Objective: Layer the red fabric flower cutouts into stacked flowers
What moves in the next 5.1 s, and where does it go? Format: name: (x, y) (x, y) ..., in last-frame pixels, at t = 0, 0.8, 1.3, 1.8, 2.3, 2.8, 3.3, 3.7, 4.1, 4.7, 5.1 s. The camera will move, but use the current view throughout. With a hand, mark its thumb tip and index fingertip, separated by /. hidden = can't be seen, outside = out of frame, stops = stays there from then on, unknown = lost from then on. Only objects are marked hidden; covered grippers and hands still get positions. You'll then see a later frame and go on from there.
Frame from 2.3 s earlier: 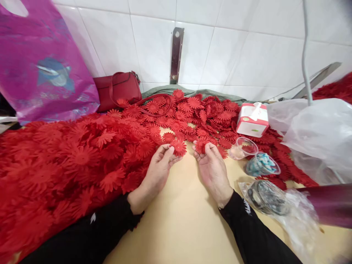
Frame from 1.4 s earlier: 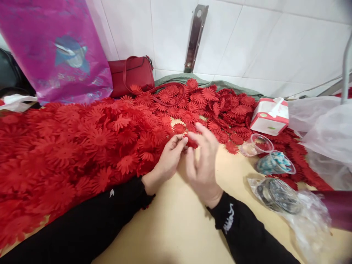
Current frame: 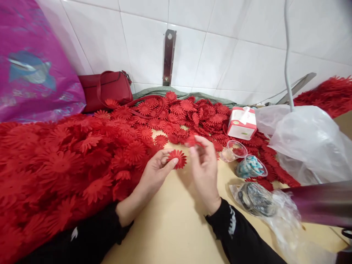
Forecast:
red fabric flower cutout: (177, 159) (173, 154) (168, 157) (163, 155) hidden hidden hidden hidden hidden hidden hidden
red fabric flower cutout: (192, 141) (189, 144) (188, 146) (191, 148) (181, 153) (174, 154) (178, 156) (191, 150) (187, 149) (173, 156) (168, 160)
left hand: (180, 160)/(174, 156) (175, 157)/(174, 159) (169, 151)/(169, 149) (164, 154)/(159, 154) (172, 161)/(171, 149) (175, 157)/(169, 160) (175, 157)/(173, 161) (166, 149)/(165, 157) (164, 159)/(163, 150) (172, 158)/(174, 156) (175, 157)/(166, 165)
right hand: (189, 153)/(190, 143) (177, 157)/(178, 156) (190, 150)/(196, 146) (193, 150)/(197, 142) (183, 154)/(186, 145) (177, 159)/(177, 154) (185, 152)/(185, 156) (194, 147)/(196, 149) (191, 148)/(191, 149) (176, 159)/(181, 153) (175, 162)/(173, 157)

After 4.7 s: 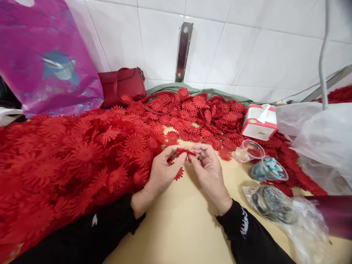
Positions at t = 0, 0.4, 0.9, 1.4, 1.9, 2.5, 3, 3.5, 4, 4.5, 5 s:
red fabric flower cutout: (185, 153) (180, 155) (199, 146) (178, 147) (188, 151) (209, 146) (184, 157) (191, 157) (191, 158) hidden hidden
red fabric flower cutout: hidden hidden hidden hidden hidden (182, 149) (177, 208) stops
left hand: (184, 154)/(186, 152) (187, 153)/(178, 161) (175, 145)/(172, 144) (182, 148)/(177, 142) (189, 153)/(183, 158) (184, 148)/(181, 152) (186, 151)/(180, 156) (192, 155)/(183, 161) (192, 156)/(182, 161) (170, 153)/(171, 145) (184, 162)/(191, 159)
right hand: (188, 155)/(193, 150) (187, 158)/(186, 153) (202, 146)/(199, 149) (193, 153)/(191, 151) (188, 157)/(189, 144) (208, 145)/(211, 145) (187, 158)/(188, 153) (198, 153)/(196, 149) (202, 148)/(207, 150) (180, 169)/(181, 162) (209, 150)/(209, 138)

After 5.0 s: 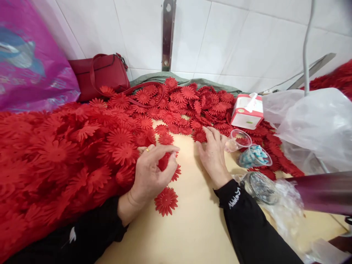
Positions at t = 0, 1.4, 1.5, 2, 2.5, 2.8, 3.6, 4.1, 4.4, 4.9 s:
red fabric flower cutout: (200, 136) (260, 121) (262, 122) (242, 134) (232, 139) (230, 139) hidden hidden hidden hidden
red fabric flower cutout: hidden hidden hidden hidden hidden hidden hidden (201, 135) (201, 131) (245, 125)
left hand: (172, 156)/(179, 152) (189, 170)/(193, 158) (177, 156)/(181, 146) (171, 152)/(174, 147) (171, 152)/(174, 150) (171, 152)/(174, 152) (174, 152)/(176, 147) stops
right hand: (199, 141)/(199, 129) (252, 123)/(246, 118) (263, 123)/(257, 118) (243, 136)/(235, 135) (237, 140)/(228, 141) (236, 138)/(228, 140) (184, 148)/(179, 141) (202, 139)/(202, 136) (206, 135)/(201, 134) (254, 126)/(244, 124)

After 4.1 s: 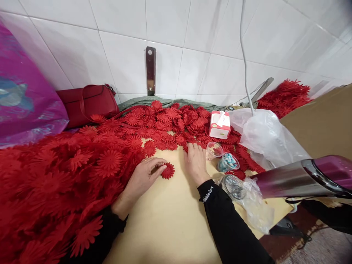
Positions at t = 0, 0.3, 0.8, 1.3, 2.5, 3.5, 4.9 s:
red fabric flower cutout: (186, 148) (185, 146) (215, 141) (213, 150) hidden hidden hidden
red fabric flower cutout: hidden hidden (191, 159) (191, 159) (201, 144) hidden hidden
red fabric flower cutout: hidden hidden hidden hidden hidden (184, 139) (224, 135)
left hand: (164, 166)/(166, 165) (164, 166)/(165, 164) (164, 165)/(165, 163) (163, 165)/(165, 163) (162, 165)/(165, 162) (174, 186)/(176, 181) (153, 160)/(153, 152)
right hand: (187, 151)/(187, 149) (189, 149)/(185, 147) (221, 142)/(215, 140) (217, 148)/(210, 149) (205, 143)/(202, 140) (186, 145)/(185, 135) (228, 136)/(230, 131)

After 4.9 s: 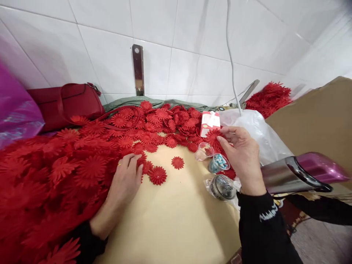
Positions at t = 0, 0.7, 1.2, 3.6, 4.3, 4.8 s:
red fabric flower cutout: (214, 136) (202, 151) (202, 152) hidden hidden hidden
red fabric flower cutout: hidden hidden hidden hidden (209, 140) (206, 150)
left hand: (142, 164)/(142, 156) (142, 165)/(144, 157) (140, 164)/(139, 153) (75, 149)/(1, 135) (140, 152)/(141, 152) (137, 148)/(139, 139)
right hand: (218, 137)/(219, 132) (206, 152)/(201, 153) (204, 150)/(204, 151) (150, 155)/(148, 150) (214, 139)/(210, 133) (207, 150)/(202, 149)

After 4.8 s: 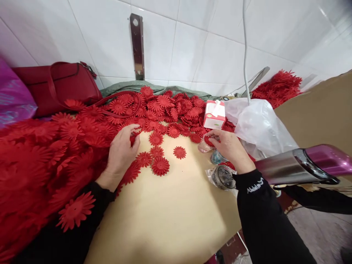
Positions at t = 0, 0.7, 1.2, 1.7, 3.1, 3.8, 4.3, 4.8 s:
red fabric flower cutout: (210, 140) (206, 142) (213, 134) (158, 163) hidden hidden hidden hidden
left hand: (139, 135)/(140, 126) (142, 147)/(155, 145) (140, 153)/(151, 155) (152, 144)/(153, 138) (91, 86)/(108, 80) (155, 179)/(153, 177) (100, 107)/(97, 108) (115, 131)/(135, 163)
right hand: (210, 140)/(205, 139) (207, 141)/(205, 144) (217, 132)/(213, 132) (159, 175)/(153, 175) unknown

